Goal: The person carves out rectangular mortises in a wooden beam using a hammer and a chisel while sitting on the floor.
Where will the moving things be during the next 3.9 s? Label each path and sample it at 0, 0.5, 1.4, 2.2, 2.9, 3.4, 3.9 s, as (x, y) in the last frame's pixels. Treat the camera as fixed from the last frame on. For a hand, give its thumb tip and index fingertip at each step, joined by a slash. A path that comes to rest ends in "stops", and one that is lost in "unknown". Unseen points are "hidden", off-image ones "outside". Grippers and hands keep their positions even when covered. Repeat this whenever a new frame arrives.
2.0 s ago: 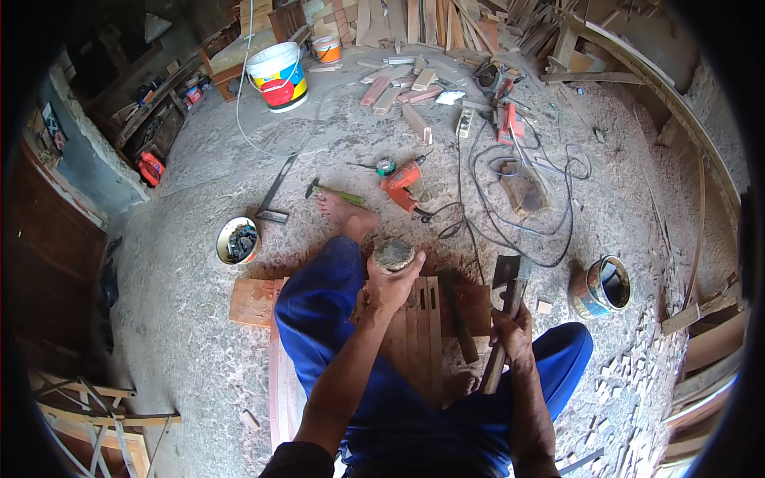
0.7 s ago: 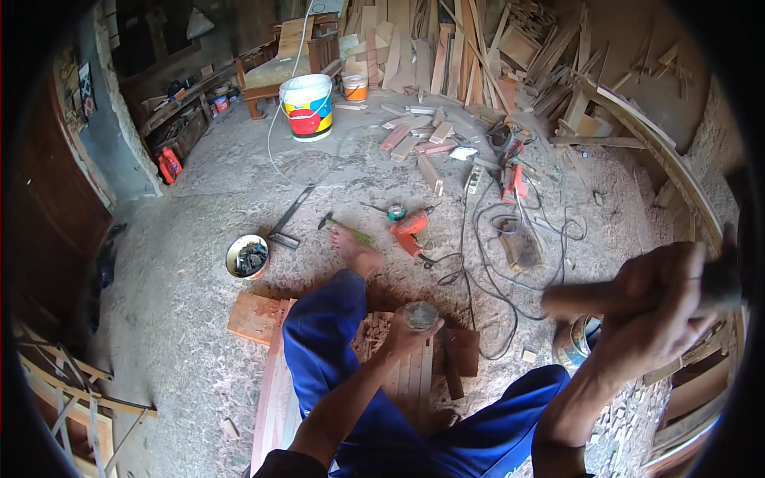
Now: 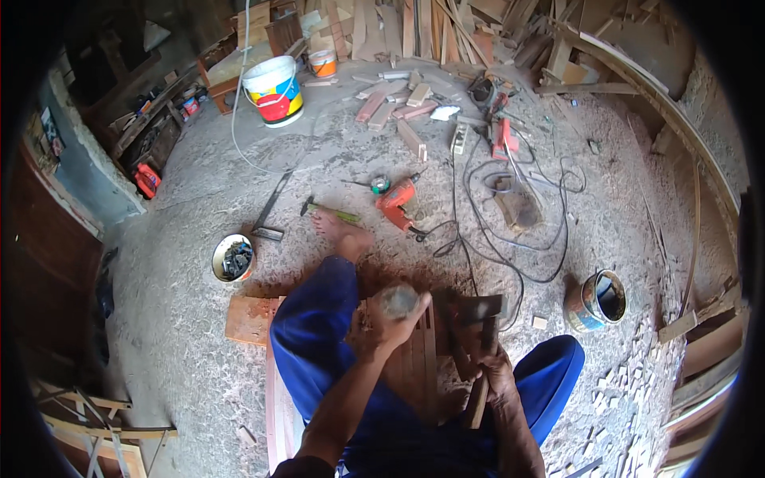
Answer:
hatchet-style hammer with wooden handle: (485, 344) (484, 339) (453, 337) (428, 243) (449, 189) (451, 166) (465, 219)
narrow chisel with mushroomed handle: (398, 305) (391, 274) (396, 323) (394, 260) (405, 257) (399, 246) (399, 253)
left hand: (431, 296)/(419, 302) (422, 263)/(410, 273) (414, 318)/(411, 301) (410, 240)/(408, 233) (419, 245)/(417, 244) (413, 218)/(411, 221) (410, 231)/(407, 229)
right hand: (481, 349)/(481, 339) (478, 349)/(479, 340) (463, 364)/(457, 328) (457, 269)/(445, 240) (455, 212)/(453, 181) (449, 195)/(450, 170) (464, 238)/(468, 218)

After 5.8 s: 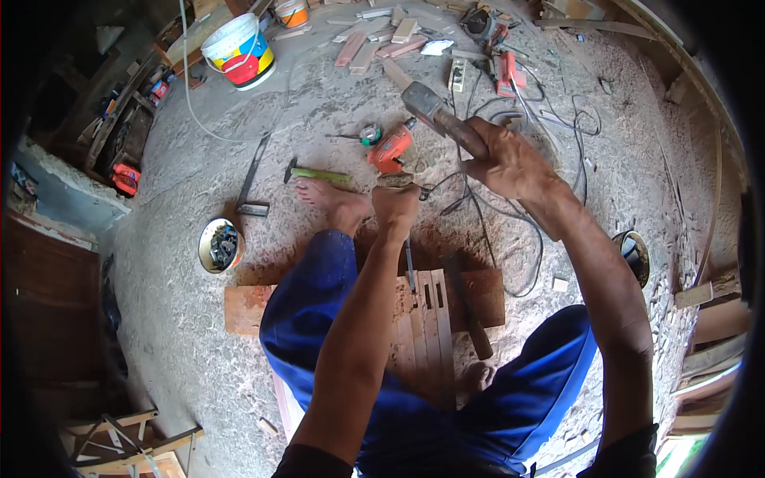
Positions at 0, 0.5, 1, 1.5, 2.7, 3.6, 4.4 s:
hatchet-style hammer with wooden handle: (466, 139) (433, 189) (458, 140) (468, 74) (463, 107) (501, 281) (509, 283)
left hand: (414, 179)/(412, 182) (420, 193)/(415, 189) (419, 186)/(414, 189) (418, 188)/(417, 192) (418, 196)/(416, 211) (407, 193)/(401, 193) (408, 194)/(407, 202)
right hand: (475, 163)/(469, 135) (462, 202)/(446, 185) (456, 155)/(451, 138) (443, 112)/(441, 98) (476, 133)/(463, 108) (488, 295)/(491, 282) (490, 295)/(492, 282)

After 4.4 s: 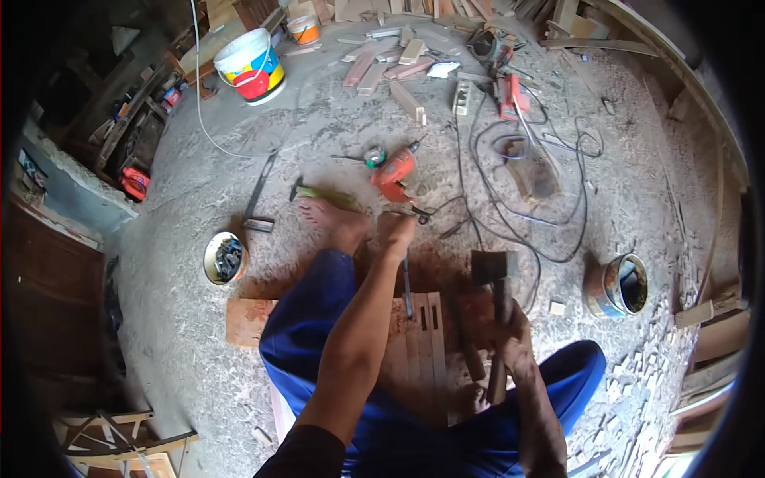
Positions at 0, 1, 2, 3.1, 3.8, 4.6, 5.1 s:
hatchet-style hammer with wooden handle: (501, 308) (460, 318) (494, 332) (466, 340) (499, 349) (496, 351) (435, 341)
narrow chisel with mushroomed handle: (402, 251) (272, 280) (414, 313) (421, 328) (391, 375) (383, 286) (392, 338)
left hand: (405, 216)/(404, 225) (313, 253)/(299, 250) (437, 301)/(425, 303) (425, 317)/(423, 305) (438, 340)/(405, 330) (420, 280)/(403, 278) (386, 287)/(408, 270)
right hand: (482, 320)/(485, 307) (465, 329)/(459, 324) (471, 349)/(477, 317) (486, 373)/(489, 338) (484, 358)/(489, 339) (481, 359)/(487, 342) (467, 369)/(451, 330)

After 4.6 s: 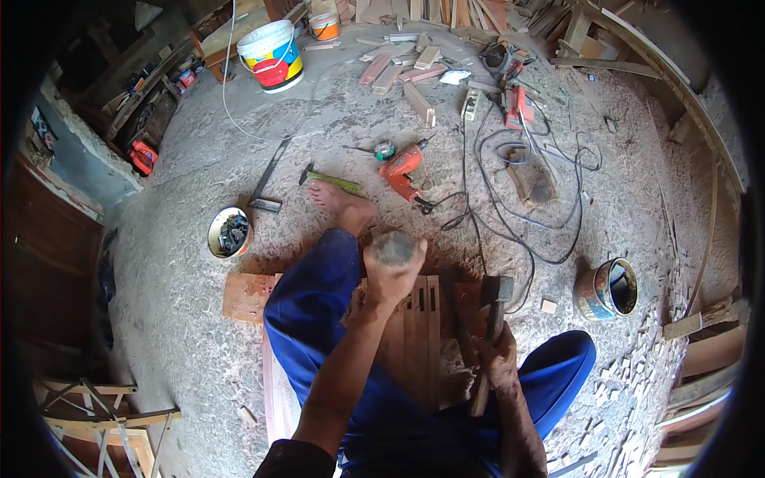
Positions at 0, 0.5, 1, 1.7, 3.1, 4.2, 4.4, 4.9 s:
hatchet-style hammer with wooden handle: (493, 331) (439, 307) (441, 225) (438, 156) (501, 289) (525, 295) stops
narrow chisel with mushroomed handle: (394, 253) (393, 312) (407, 247) (407, 227) (409, 244) (520, 256) (519, 267) (497, 285)
wide chisel with smooth wooden handle: (461, 330) (461, 330) (461, 330) (461, 330) (461, 330) (461, 330) (461, 324) (410, 246)
left hand: (428, 251)/(413, 248) (393, 263)/(415, 250) (432, 209)/(427, 204) (422, 198)/(421, 203) (413, 210)/(408, 216) (494, 315)/(495, 297) (473, 342)/(473, 338) (449, 240)/(425, 231)
right hand: (478, 337)/(484, 322) (466, 338)/(454, 296) (471, 252)/(460, 224) (453, 192)/(448, 177) (485, 295)/(489, 283) (517, 291)/(523, 291) stops

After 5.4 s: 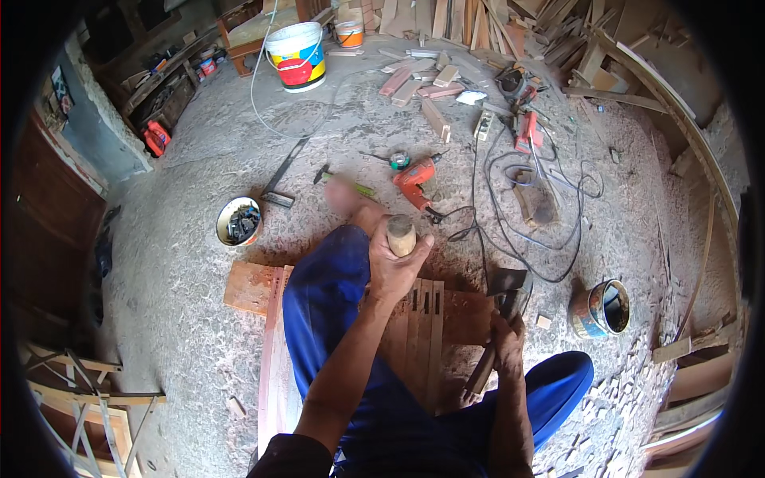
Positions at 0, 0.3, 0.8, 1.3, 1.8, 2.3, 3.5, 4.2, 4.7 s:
hatchet-style hammer with wooden handle: (500, 323) (501, 322) (498, 324) (497, 323) (454, 254) (527, 218) (468, 306) (475, 303) (475, 244)
wide chisel with smooth wooden handle: (402, 239) (415, 236) (410, 242) (411, 251) (412, 271) (424, 257) (420, 267) (399, 271) (411, 267)
left hand: (428, 239)/(411, 224) (432, 247)/(421, 225) (436, 244)/(424, 241) (433, 247)/(425, 250) (437, 257)/(428, 251) (450, 264)/(441, 258) (439, 266)/(432, 264) (428, 274)/(419, 275) (435, 266)/(432, 259)
right hand: (495, 315)/(498, 310) (495, 316)/(499, 313) (492, 316)/(495, 314) (491, 314)/(494, 309) (478, 302)/(476, 251) (492, 279)/(497, 242) (467, 329)/(473, 292) (462, 337)/(478, 293) (481, 308)/(487, 256)

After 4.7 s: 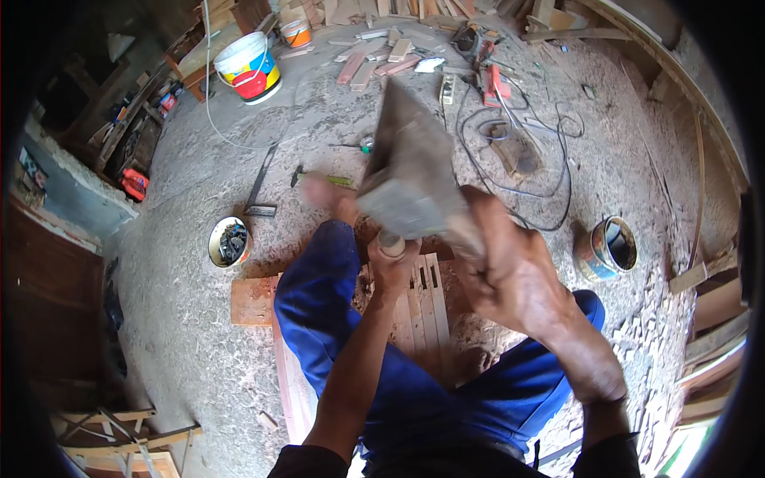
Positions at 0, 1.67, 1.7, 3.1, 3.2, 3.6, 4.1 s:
hatchet-style hammer with wooden handle: (442, 209) (483, 279) (482, 271) (472, 265) (473, 243) (445, 238) (463, 270)
wide chisel with smooth wooden handle: (392, 247) (410, 222) (410, 222) (409, 232) (404, 238) (403, 254) (403, 220)
left hand: (418, 240)/(414, 234) (427, 226)/(420, 227) (426, 226)/(419, 227) (428, 238)/(422, 232) (429, 243)/(421, 234) (429, 253)/(421, 238) (429, 233)/(423, 222)
right hand: (465, 274)/(457, 219) (473, 294)/(482, 260) (474, 290)/(482, 252) (478, 290)/(476, 243) (483, 285)/(480, 232) (485, 287)/(470, 231) (479, 298)/(472, 260)

